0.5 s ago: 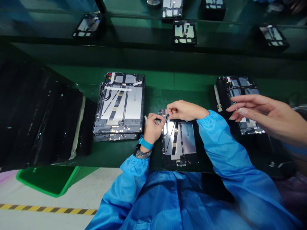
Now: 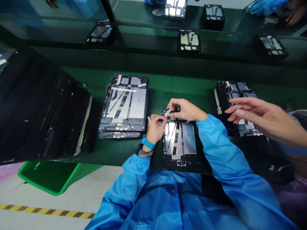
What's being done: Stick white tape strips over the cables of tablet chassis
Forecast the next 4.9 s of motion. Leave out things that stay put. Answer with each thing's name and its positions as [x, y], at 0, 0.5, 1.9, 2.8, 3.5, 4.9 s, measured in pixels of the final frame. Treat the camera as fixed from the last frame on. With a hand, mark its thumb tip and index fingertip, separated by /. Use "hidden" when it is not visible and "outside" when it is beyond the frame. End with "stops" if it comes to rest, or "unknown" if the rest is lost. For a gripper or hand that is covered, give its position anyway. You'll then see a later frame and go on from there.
white tape strip: hidden [164, 112] [164, 114] [165, 115] [166, 116] [192, 140]
white tape strip: [149, 119] [148, 122] [147, 121] [146, 121] [147, 121] [144, 151]
left hand: [164, 121]/[166, 121] [164, 121]/[165, 121] [163, 121]/[164, 121] [164, 122]/[164, 121] [164, 121]/[164, 120] [165, 144]/[167, 146]

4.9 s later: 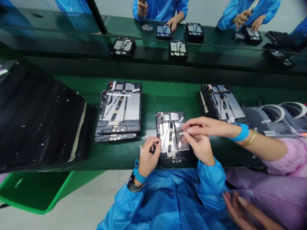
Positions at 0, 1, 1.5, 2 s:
white tape strip: [183, 134] hidden hidden [184, 105]
white tape strip: [141, 150] [153, 139] [151, 141] hidden
left hand: [160, 143]/[162, 144] [170, 140]/[171, 142] [171, 143]/[173, 145] [149, 129]/[151, 129]
right hand: [194, 143]/[188, 142] [236, 150]/[228, 144] unknown

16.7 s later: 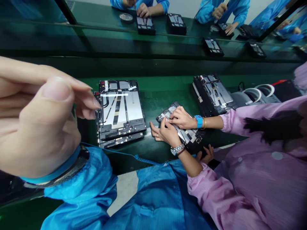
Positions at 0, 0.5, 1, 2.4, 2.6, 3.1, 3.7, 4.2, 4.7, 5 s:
white tape strip: hidden hidden [89, 110] [162, 120] [164, 119] [163, 119] [152, 111] [128, 122] [123, 120] [124, 120]
right hand: [163, 139]/[163, 149] [159, 119]/[164, 123] [179, 134]/[173, 129] [181, 134]/[175, 131] [177, 134]/[173, 131] [197, 120]/[188, 121] [160, 126]/[155, 133] [164, 124]/[154, 128] [165, 124]/[157, 127] [163, 125]/[157, 126]

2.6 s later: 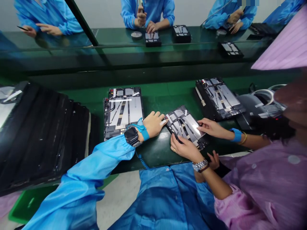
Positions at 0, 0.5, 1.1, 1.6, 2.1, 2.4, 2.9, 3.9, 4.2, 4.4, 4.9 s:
white tape strip: [164, 122] [163, 122] [150, 114] [125, 123] [120, 122] [122, 121] [121, 121] [162, 151] [152, 155] [148, 156] [147, 154]
left hand: [161, 126]/[167, 121] [162, 126]/[167, 122] [154, 120]/[159, 119] [145, 125]/[152, 122] [143, 123]/[151, 121] [144, 123]/[151, 122] [145, 124]/[150, 123] [170, 150]/[169, 153] [164, 153]/[164, 155] [161, 152]/[161, 156] [160, 150]/[162, 153]
right hand: [177, 137]/[173, 134] [196, 124]/[186, 125] [161, 129]/[155, 135] [164, 127]/[156, 131] [166, 127]/[158, 130] [164, 128]/[159, 129] [171, 127]/[168, 127] [174, 118]/[173, 115] [167, 117]/[166, 111] [171, 117]/[170, 112] [171, 118]/[170, 114]

